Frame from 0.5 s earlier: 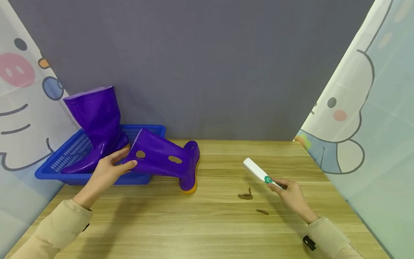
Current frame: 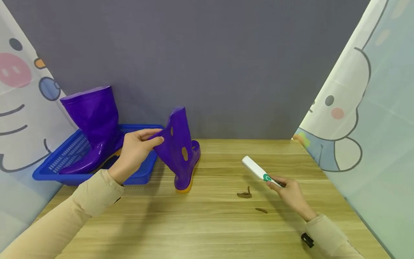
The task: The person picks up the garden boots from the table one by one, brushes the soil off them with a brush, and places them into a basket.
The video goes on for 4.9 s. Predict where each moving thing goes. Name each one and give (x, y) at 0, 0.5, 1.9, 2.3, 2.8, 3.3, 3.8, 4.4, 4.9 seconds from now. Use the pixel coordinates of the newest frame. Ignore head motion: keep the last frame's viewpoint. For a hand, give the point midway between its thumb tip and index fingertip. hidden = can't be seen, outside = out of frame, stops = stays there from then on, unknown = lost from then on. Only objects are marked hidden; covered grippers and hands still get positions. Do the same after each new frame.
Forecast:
purple rubber boot with mud spots: (180, 150) (203, 140) (196, 156) (196, 156) (207, 156) (196, 157) stops
white brush with green label: (261, 173) (266, 171) (260, 172) (254, 169) (230, 152) (225, 150) (208, 147) (194, 144) (196, 151)
small brown clump of soil: (171, 132) (202, 108) (176, 137) (177, 137) (202, 137) (178, 137) (177, 139) hidden hidden
left hand: (160, 133) (192, 103) (165, 138) (163, 140) (188, 143) (166, 142) stops
right hand: (271, 183) (275, 180) (269, 181) (263, 178) (238, 163) (233, 161) (216, 157) (200, 155) (201, 161)

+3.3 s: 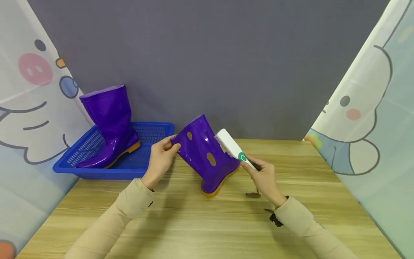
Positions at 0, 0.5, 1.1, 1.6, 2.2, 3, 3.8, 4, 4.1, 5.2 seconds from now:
white brush with green label: (235, 150) (219, 146) (205, 142) (206, 149) (213, 144) (208, 150) (206, 143) (206, 147) (206, 148) (210, 145)
right hand: (243, 161) (226, 156) (210, 154) (211, 160) (217, 154) (214, 161) (211, 155) (211, 158) (212, 159) (214, 156)

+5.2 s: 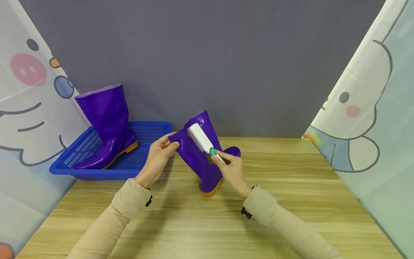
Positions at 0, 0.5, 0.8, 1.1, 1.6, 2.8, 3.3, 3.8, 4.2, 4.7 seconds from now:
white brush with green label: (207, 145) (207, 151) (212, 150) (210, 142) (209, 150) (215, 156) (224, 148) (215, 156) (228, 168) (230, 167)
small brown clump of soil: (189, 133) (188, 134) (190, 134) (191, 135) (190, 138) (194, 141) (202, 152) (208, 165) stops
right hand: (212, 156) (213, 162) (219, 160) (216, 153) (215, 161) (221, 167) (231, 160) (223, 167) (236, 179) (239, 178)

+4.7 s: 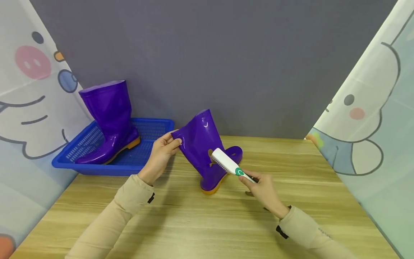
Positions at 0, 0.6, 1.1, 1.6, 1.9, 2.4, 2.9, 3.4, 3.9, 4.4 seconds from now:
white brush with green label: (232, 167) (239, 173) (234, 177) (243, 178) (239, 159) (222, 156) (227, 163) (231, 156) (222, 163) (228, 164)
small brown clump of soil: (211, 165) (215, 172) (225, 188) (235, 205) (243, 211) stops
left hand: (180, 136) (180, 135) (180, 135) (181, 136) (181, 135) (186, 136) stops
right hand: (241, 178) (247, 183) (244, 188) (253, 188) (246, 172) (230, 167) (234, 174) (237, 168) (229, 174) (235, 176)

